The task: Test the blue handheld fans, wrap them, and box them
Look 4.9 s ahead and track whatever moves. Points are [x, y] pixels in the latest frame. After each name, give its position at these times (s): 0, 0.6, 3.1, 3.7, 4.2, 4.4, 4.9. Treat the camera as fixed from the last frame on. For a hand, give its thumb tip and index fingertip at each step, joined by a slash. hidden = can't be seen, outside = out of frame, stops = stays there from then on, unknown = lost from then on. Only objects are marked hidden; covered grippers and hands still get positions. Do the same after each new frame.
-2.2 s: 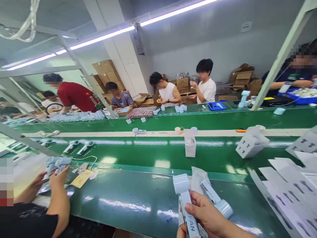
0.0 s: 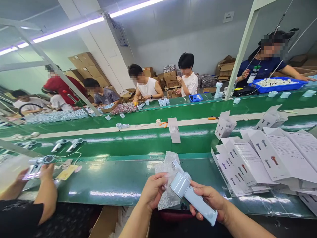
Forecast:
white fan box: hidden hidden [242, 120] [201, 162] [207, 159] [203, 158] [186, 138]
blue handheld fan: [192, 195] [188, 200] [179, 156] [206, 153] [197, 145] [194, 143] [188, 138]
bubble wrap bag: [166, 177] [180, 174] [176, 156] [201, 151] [195, 145] [193, 143] [189, 139]
left hand: [172, 179]/[174, 178] [166, 186]/[171, 184] [165, 151]/[164, 150] [193, 153]/[195, 151] [206, 168]/[208, 162] [210, 174]/[211, 161] [170, 179]/[171, 180]
right hand: [193, 191]/[180, 182] [190, 189]/[186, 181] [239, 138]/[249, 123] [198, 173]/[202, 155] [203, 174]/[206, 162] [205, 173]/[207, 160] [183, 145]/[191, 136]

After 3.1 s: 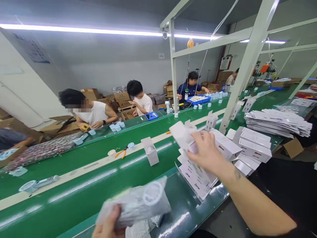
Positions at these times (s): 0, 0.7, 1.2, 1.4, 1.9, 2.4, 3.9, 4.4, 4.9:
white fan box: [184, 136] [168, 188] [172, 183] [168, 183] [147, 168] [106, 170] [131, 161] stops
blue handheld fan: [136, 204] [163, 181] [158, 175] [156, 172] [153, 168] hidden hidden hidden hidden
blue handheld fan: [157, 220] [157, 220] [157, 220] [157, 220] [157, 220] [157, 220] [169, 229] [171, 234] [159, 232]
bubble wrap bag: [133, 206] [161, 180] [157, 174] [155, 172] [152, 167] hidden hidden hidden hidden
bubble wrap bag: hidden hidden [137, 211] [137, 211] [137, 211] [132, 218] [144, 207] [155, 221] [162, 224]
left hand: [119, 203]/[119, 201] [157, 183]/[159, 180] [174, 193]/[174, 184] [180, 196]/[177, 181] outside [108, 228]/[110, 218] [143, 222]/[142, 217] [156, 229]/[153, 223] [159, 231]/[154, 203]
right hand: [188, 151]/[190, 136] [170, 201]/[168, 179] [175, 199]/[174, 184] [176, 197]/[174, 181] [147, 176]/[153, 161] [111, 179]/[116, 166] [162, 221]/[163, 221] [167, 222]/[171, 224] [168, 210]/[171, 217]

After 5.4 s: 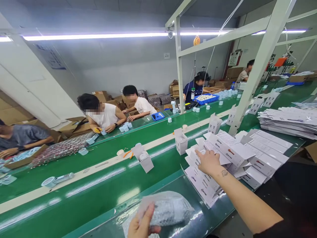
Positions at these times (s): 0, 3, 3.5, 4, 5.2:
white fan box: [204, 161] [132, 163] stops
blue handheld fan: hidden outside outside [155, 230] [173, 235]
bubble wrap bag: [135, 236] [135, 236] [135, 236] hidden [146, 211]
right hand: [201, 165]/[197, 151] [106, 207]/[112, 195] outside/[104, 237] [154, 219]/[149, 215] [165, 224]/[158, 226]

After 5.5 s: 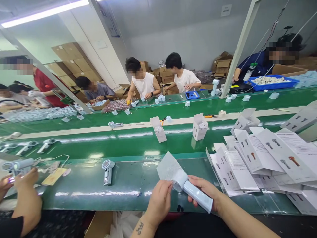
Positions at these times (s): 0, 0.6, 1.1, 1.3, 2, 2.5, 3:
white fan box: hidden hidden [233, 173] [231, 168] [187, 172] [196, 182] [192, 188]
blue handheld fan: [192, 190] [195, 202] [204, 191] [197, 184] [181, 171] [192, 179] [183, 182]
bubble wrap bag: [171, 170] [193, 199] [203, 191] [196, 183] [178, 171] [190, 179] [182, 182]
left hand: [171, 189]/[176, 186] [183, 195]/[186, 196] [200, 188]/[198, 187] [187, 178]/[186, 177] [169, 184]/[180, 180] [182, 181]/[187, 185] [170, 188]/[177, 190]
right hand: [187, 180]/[183, 179] [200, 192]/[208, 199] [215, 153]/[214, 149] [223, 154]/[223, 147] [184, 184]/[186, 162] [198, 178]/[184, 170] [193, 185]/[177, 179]

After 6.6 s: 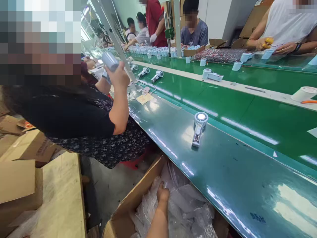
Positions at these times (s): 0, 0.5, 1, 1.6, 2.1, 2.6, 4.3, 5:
blue handheld fan: [199, 128] [199, 128] [199, 128] [199, 128] [199, 128] [268, 150] outside outside

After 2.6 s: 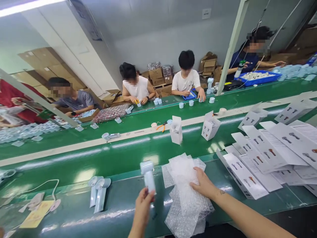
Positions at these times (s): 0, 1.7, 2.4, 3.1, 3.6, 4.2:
blue handheld fan: [148, 177] [170, 185] stops
blue handheld fan: [102, 194] hidden [218, 204] [242, 220] [240, 218] [243, 214]
bubble wrap bag: hidden hidden [183, 229] [211, 220] [227, 187] [230, 180]
right hand: [192, 184]/[193, 168] [179, 198]/[174, 194] [214, 202]/[210, 197] [253, 208]/[236, 211] [251, 202]/[232, 199] [250, 196]/[234, 185]

